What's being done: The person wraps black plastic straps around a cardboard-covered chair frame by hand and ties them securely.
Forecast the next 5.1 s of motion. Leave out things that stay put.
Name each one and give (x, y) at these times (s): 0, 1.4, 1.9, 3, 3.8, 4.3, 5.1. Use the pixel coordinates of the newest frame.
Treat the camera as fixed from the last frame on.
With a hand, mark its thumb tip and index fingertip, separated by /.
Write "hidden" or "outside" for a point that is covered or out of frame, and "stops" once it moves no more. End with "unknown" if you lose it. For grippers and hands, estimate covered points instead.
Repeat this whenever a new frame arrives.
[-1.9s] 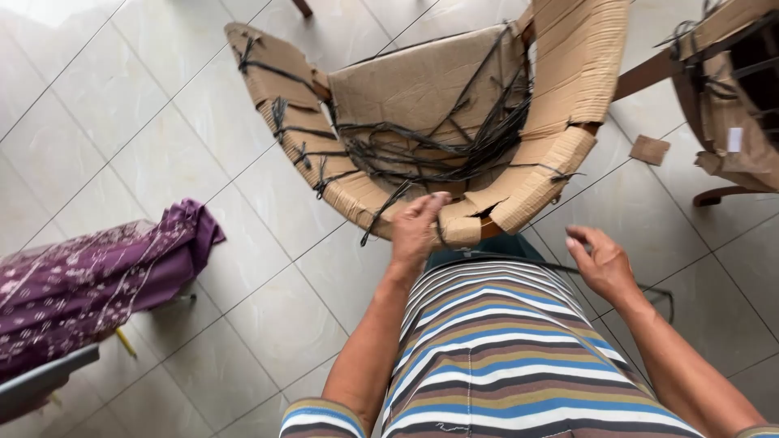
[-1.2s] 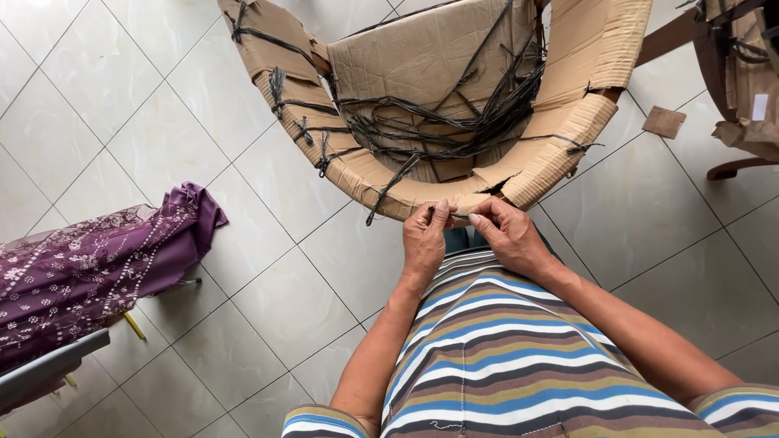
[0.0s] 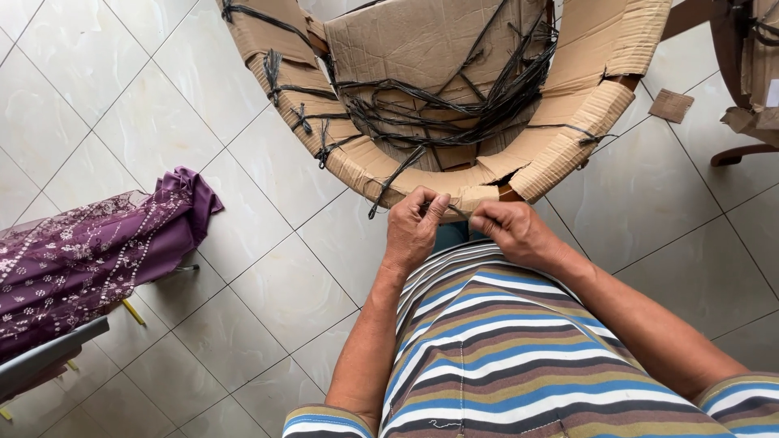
black plastic strap: (461, 213) (511, 196) (666, 183) (671, 156) (667, 89) (663, 35) outside
left hand: (446, 195)/(443, 210) (487, 187)/(481, 196) (499, 170)/(494, 176) (497, 130)/(492, 140) (554, 54)/(561, 58) (478, 29)/(491, 28) outside/(673, 3)
right hand: (468, 215)/(469, 227) (536, 197)/(537, 199) (708, 150)/(703, 163) (691, 123)/(690, 135) (625, 95)/(624, 107) (660, 52)/(658, 71) outside

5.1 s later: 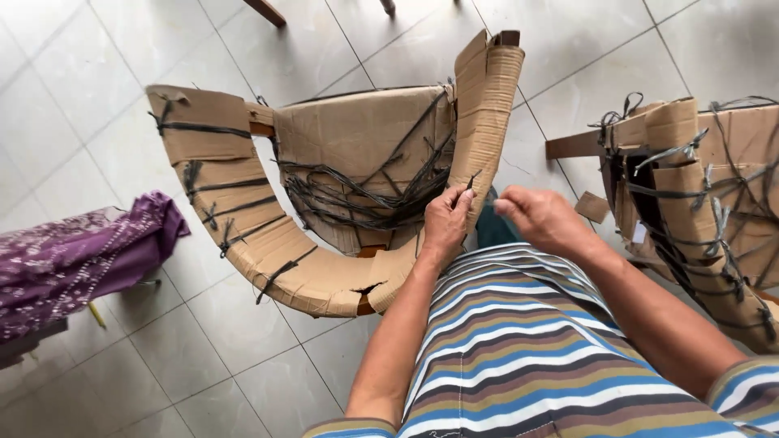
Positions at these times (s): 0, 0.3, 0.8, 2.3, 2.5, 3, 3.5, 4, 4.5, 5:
black plastic strap: (472, 185) (495, 188) (505, 184) (483, 173) (489, 175) (491, 173) (474, 177) (467, 174) (464, 183) (468, 181)
left hand: (470, 188)/(476, 191) (418, 167)/(427, 168) (423, 161)/(431, 164) (476, 166)/(484, 175) (478, 170)/(481, 183) (475, 170)/(472, 188) (472, 165)/(470, 186) (465, 157)/(466, 177) (479, 199)/(469, 190) (473, 195)/(470, 199)
right hand: (496, 204)/(499, 211) (500, 203)/(507, 210) (528, 186)/(529, 194) (495, 165)/(496, 167) (519, 160)/(517, 159) (534, 145)/(527, 115) (479, 188)/(479, 167) (478, 187)/(484, 191) (471, 186)/(473, 192) (478, 183)/(478, 184)

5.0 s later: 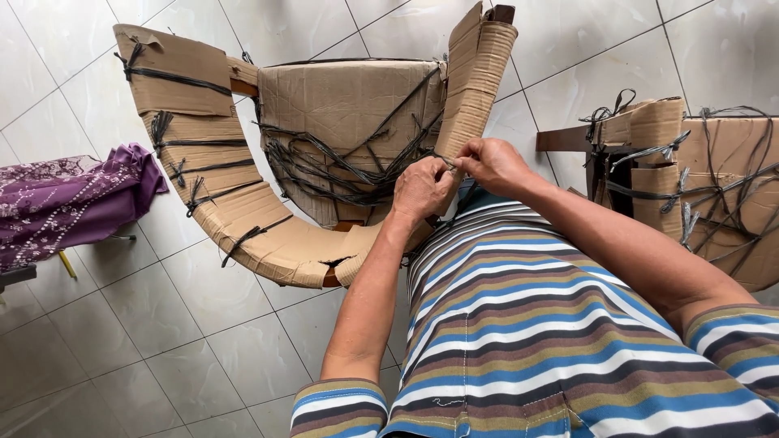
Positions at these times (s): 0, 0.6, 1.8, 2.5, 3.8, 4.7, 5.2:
black plastic strap: (447, 161) (471, 169) (446, 150) (444, 146) (443, 150) (449, 153) (455, 159)
left hand: (450, 175)/(447, 179) (451, 154)/(460, 160) (459, 154)/(458, 159) (451, 157)/(442, 150) (451, 167)/(447, 150) (452, 167)/(452, 164) (443, 180)/(440, 177)
right hand: (456, 163)/(457, 164) (511, 174)/(511, 184) (464, 158)/(461, 159) (457, 157)/(460, 158) (461, 163)/(463, 169) (458, 159)/(460, 165) (472, 147)/(480, 153)

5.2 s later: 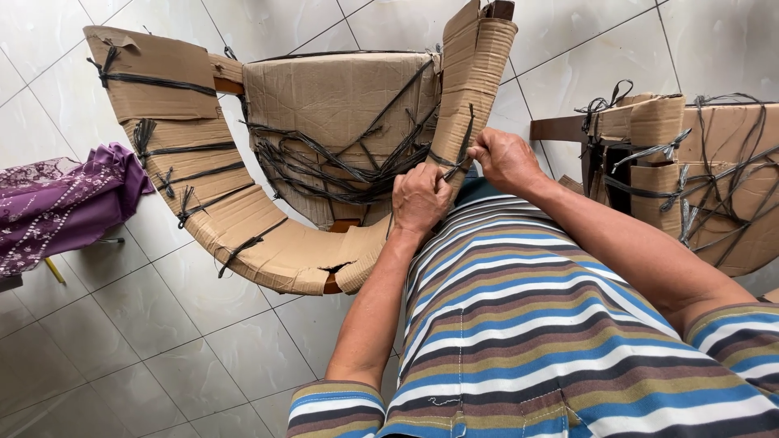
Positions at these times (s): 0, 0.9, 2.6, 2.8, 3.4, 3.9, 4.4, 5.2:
black plastic strap: hidden hidden hidden hidden hidden hidden (368, 178) (284, 206)
left hand: (441, 183)/(438, 181) (425, 220)/(415, 210) (282, 267)/(272, 281) (281, 266)/(272, 281) (287, 260)/(266, 280) stops
right hand: (471, 149)/(479, 155) (547, 198)/(538, 200) (636, 204)/(610, 208) (572, 204)/(562, 196) (408, 183)/(400, 172) (376, 189)/(371, 181) (375, 190)/(375, 181) (316, 201)/(297, 197)

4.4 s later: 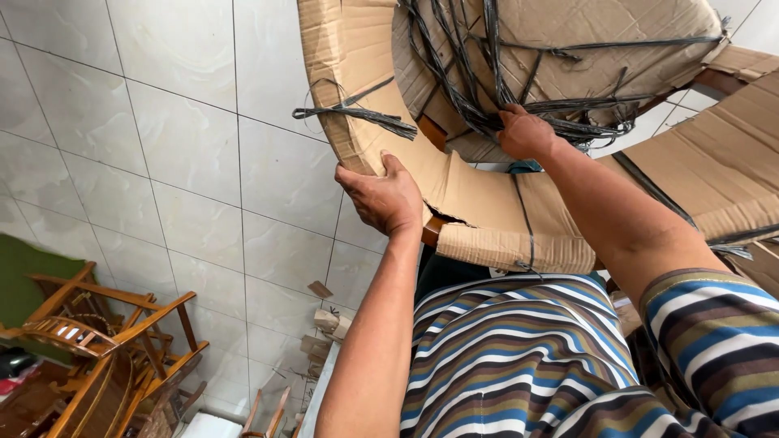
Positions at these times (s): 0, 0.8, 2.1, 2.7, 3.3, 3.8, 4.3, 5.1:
black plastic strap: (499, 107) (518, 156) (511, 257) (550, 232) (628, 276) (622, 299) (585, 306) (632, 144)
left hand: (386, 160)/(342, 165) (390, 172)/(345, 161) (466, 171)/(487, 190) (386, 158)/(422, 177) (420, 143)/(441, 149) (529, 219)/(530, 216) (569, 282)/(568, 273) (674, 139)/(665, 141)
right hand: (498, 130)/(499, 113) (574, 195)/(542, 158) (559, 290)/(533, 273) (697, 278)/(671, 298) unknown

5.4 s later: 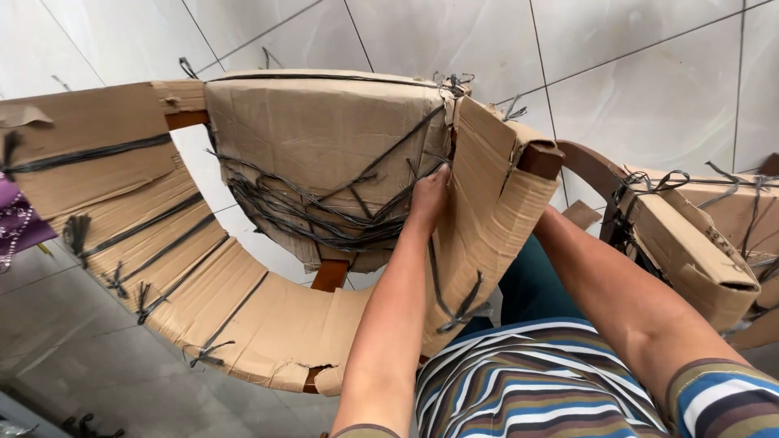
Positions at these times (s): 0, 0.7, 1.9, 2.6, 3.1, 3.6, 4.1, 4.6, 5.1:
black plastic strap: (446, 163) (433, 147) (531, 231) (512, 203) (501, 191) (516, 222) (515, 203) (514, 197) (535, 217)
left hand: (447, 164)/(454, 172) (417, 137)/(426, 140) (557, 237)/(548, 255) (530, 208)/(525, 222) (503, 181)/(501, 203) (500, 223)/(501, 210) (503, 208)/(510, 182) (462, 198)/(451, 200) (498, 205)/(500, 226)
right hand: (489, 192)/(487, 196) (492, 187)/(492, 186) (563, 243)/(553, 210) (530, 237)/(529, 202) (519, 233)/(511, 225) (529, 227)/(518, 229) (521, 213)/(515, 213) (559, 202)/(553, 200) (578, 211)/(568, 218)

